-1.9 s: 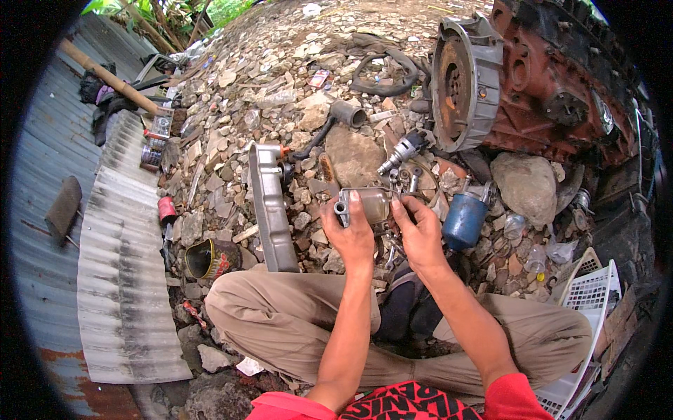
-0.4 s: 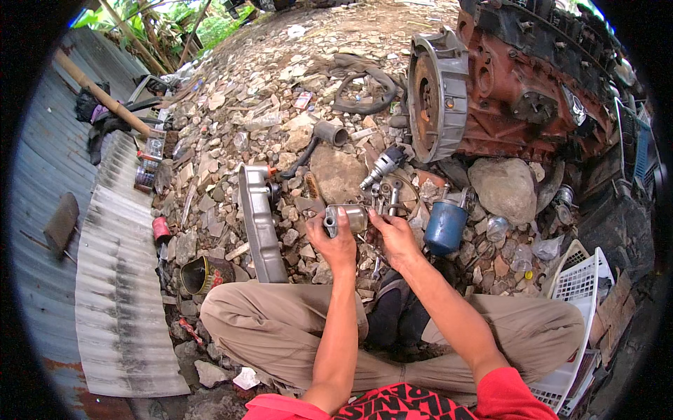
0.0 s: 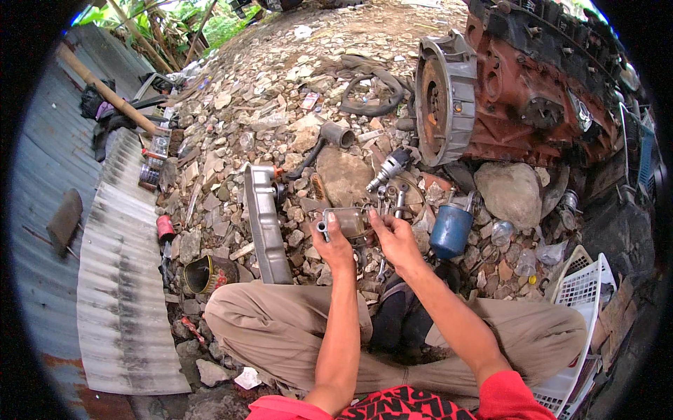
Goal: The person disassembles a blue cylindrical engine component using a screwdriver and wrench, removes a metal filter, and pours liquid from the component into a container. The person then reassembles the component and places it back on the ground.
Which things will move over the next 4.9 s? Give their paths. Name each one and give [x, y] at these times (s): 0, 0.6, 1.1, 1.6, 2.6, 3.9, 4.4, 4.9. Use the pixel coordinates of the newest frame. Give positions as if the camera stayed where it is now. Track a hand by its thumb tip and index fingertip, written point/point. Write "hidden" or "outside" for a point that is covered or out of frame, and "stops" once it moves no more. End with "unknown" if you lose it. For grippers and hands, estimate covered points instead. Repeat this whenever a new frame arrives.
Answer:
left hand: [329, 215]/[330, 218] [335, 225]/[324, 212] [313, 248]/[326, 214] [315, 239]/[324, 214] [313, 230]/[326, 213] [312, 226]/[328, 211] stops
right hand: [370, 214]/[367, 226] [367, 220]/[366, 224] [364, 224]/[365, 228] [365, 224]/[366, 225] [365, 221]/[365, 216] [368, 226]/[368, 218] [367, 220]/[369, 211] [366, 224]/[368, 218]

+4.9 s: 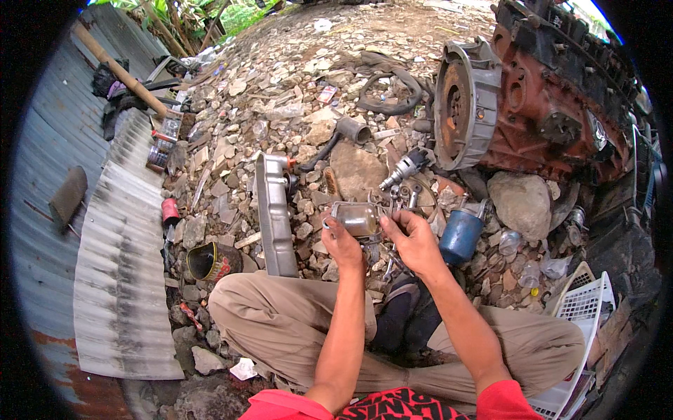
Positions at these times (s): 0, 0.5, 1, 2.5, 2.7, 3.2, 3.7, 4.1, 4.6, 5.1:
clear glass sediment bowl: [356, 219] [353, 220] [356, 221] [356, 219] [353, 220] [352, 220] [351, 220] [349, 221] [381, 219] [454, 206]
metal filter head with wire clamp: [330, 218] [327, 219] [329, 218] [329, 216] [327, 217] [326, 217] [369, 236] [376, 222] [352, 212] [341, 227]
left hand: [325, 217]/[342, 210] [323, 223]/[339, 210] [323, 221]/[339, 209] [318, 218]/[346, 204] [319, 218]/[337, 203] [317, 219]/[342, 205] [309, 219]/[339, 202] [310, 217]/[340, 201] [351, 199]/[375, 210] [314, 204]/[329, 212]
right hand: [381, 222]/[382, 217] [379, 224]/[381, 213] [381, 227]/[380, 223] [381, 230]/[383, 214] [387, 220]/[385, 203] [389, 218]/[389, 205] [380, 223]/[384, 215] [379, 229]/[393, 201] [377, 233]/[391, 204] [469, 189]/[429, 198]

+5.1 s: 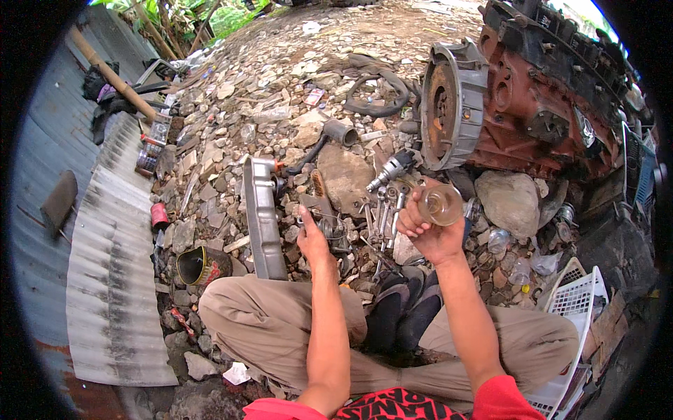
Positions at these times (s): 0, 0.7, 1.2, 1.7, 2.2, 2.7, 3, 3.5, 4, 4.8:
clear glass sediment bowl: [441, 205] [423, 218] [399, 214] [413, 202] [438, 223] [396, 216] [361, 206] [365, 214] [358, 230] [412, 198]
metal filter head with wire clamp: [328, 229] [315, 235] [317, 235] [317, 233] [317, 248] stops
left hand: [301, 207]/[316, 214] [323, 219]/[306, 237] [326, 220]/[311, 237] [326, 224]/[304, 234] [383, 201]/[387, 190] [370, 223]/[394, 202] [344, 198]/[371, 198] [339, 208]/[362, 203] [327, 208]/[379, 220] [370, 203]/[374, 210]
right hand: [456, 188]/[415, 198] [447, 202]/[412, 190] [417, 221]/[406, 188] [429, 209]/[405, 185] [453, 205]/[426, 191] [402, 205]/[395, 180] [409, 226]/[399, 194] [412, 243]/[370, 213] [396, 225]/[397, 221] [435, 185]/[408, 191]

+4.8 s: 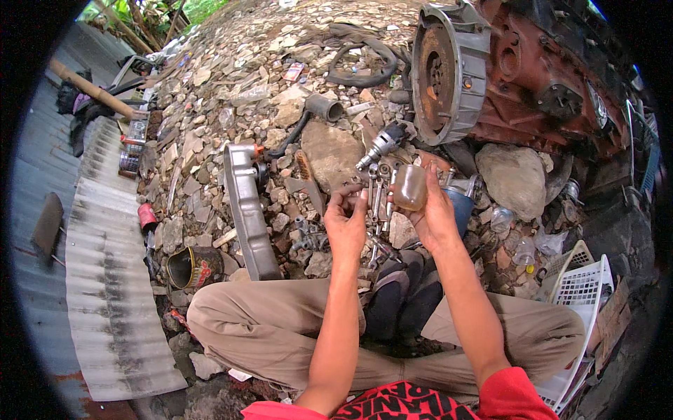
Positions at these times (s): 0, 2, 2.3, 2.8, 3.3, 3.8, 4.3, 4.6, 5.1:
clear glass sediment bowl: [410, 188] [402, 209] [373, 210] [373, 200] [347, 141] [339, 146] stops
left hand: [362, 188]/[367, 195] [410, 203]/[402, 198] [375, 204]/[363, 200] [358, 200]/[338, 198] [349, 202]/[332, 200] [340, 195]/[325, 190] [328, 183]/[317, 180] [344, 188]/[328, 183] [378, 183]/[360, 175]
right hand: [437, 166]/[405, 172] [423, 178]/[407, 172] [408, 189]/[402, 185] [362, 209]/[382, 191] [348, 155]/[349, 136] [375, 256]/[382, 244] [377, 220]/[386, 205] [373, 233]/[377, 219] [398, 220]/[401, 210]

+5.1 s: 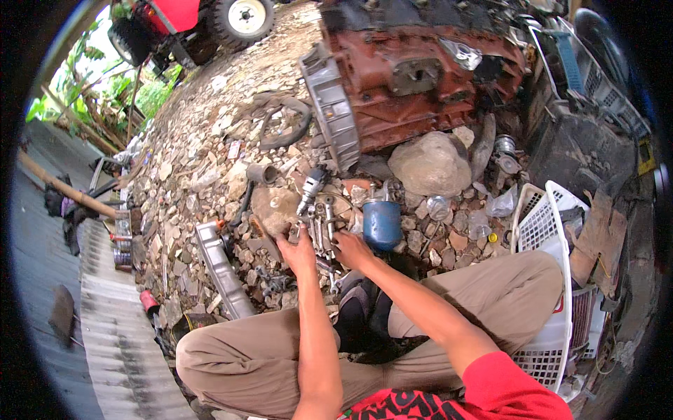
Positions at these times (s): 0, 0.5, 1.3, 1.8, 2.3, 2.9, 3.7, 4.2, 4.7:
blue cylindrical filter canister: [382, 224] [379, 224] [381, 226] [375, 215] [388, 191] [379, 188] [351, 192] [234, 240] [195, 337]
left hand: [306, 220]/[293, 219] [335, 199]/[325, 186] [346, 237]/[342, 228] [347, 205]/[341, 208] [350, 180]/[364, 185] [356, 211]/[366, 173] [326, 227]/[330, 181] [259, 261]/[238, 235] [196, 362]/[200, 338]
right hand: [342, 244]/[341, 236] [381, 199]/[398, 191] [371, 219]/[389, 211] [398, 201]/[376, 201] [427, 192]/[398, 169] [394, 215]/[400, 152] [357, 207]/[371, 157] [235, 251]/[237, 208] [182, 340]/[180, 317]

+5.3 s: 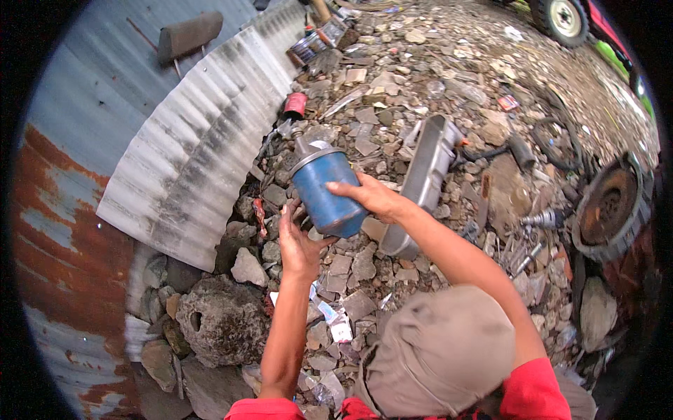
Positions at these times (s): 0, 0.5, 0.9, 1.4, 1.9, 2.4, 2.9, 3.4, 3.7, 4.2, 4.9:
blue cylindrical filter canister: [328, 189] [324, 163] [304, 144] [296, 139] [280, 143] [272, 154] [269, 148] [270, 146] [271, 145] [270, 146] [280, 152]
left hand: [287, 203]/[303, 194] [293, 139]/[321, 150] [272, 123]/[303, 131] [264, 119]/[296, 125] [248, 126]/[278, 128] [242, 145]/[274, 148] [239, 140]/[271, 146] [242, 138]/[275, 144] [243, 137]/[274, 141] [240, 138]/[273, 142] [250, 143]/[284, 149]
right hand: [329, 185]/[329, 183] [333, 126]/[317, 153] [309, 107]/[299, 135] [303, 108]/[293, 132] [300, 99]/[291, 125] [385, 112]/[408, 132] [481, 257]/[497, 237] [487, 284]/[500, 265] [488, 291]/[499, 273] [486, 295]/[499, 281] [487, 300]/[502, 287]

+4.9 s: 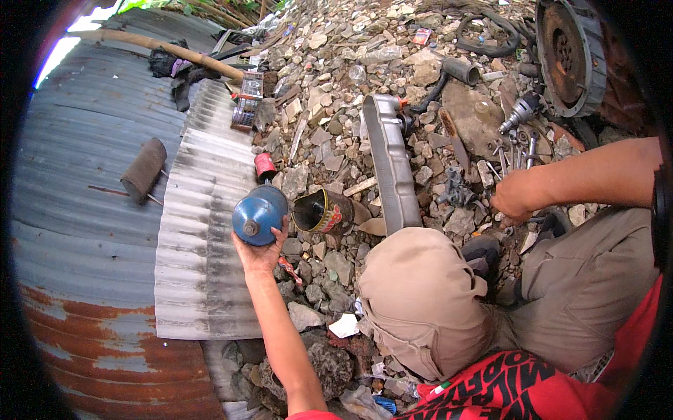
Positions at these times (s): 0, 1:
blue cylindrical filter canister: [260, 215] [274, 209]
left hand: [233, 224]/[263, 211] [251, 217]/[293, 207]

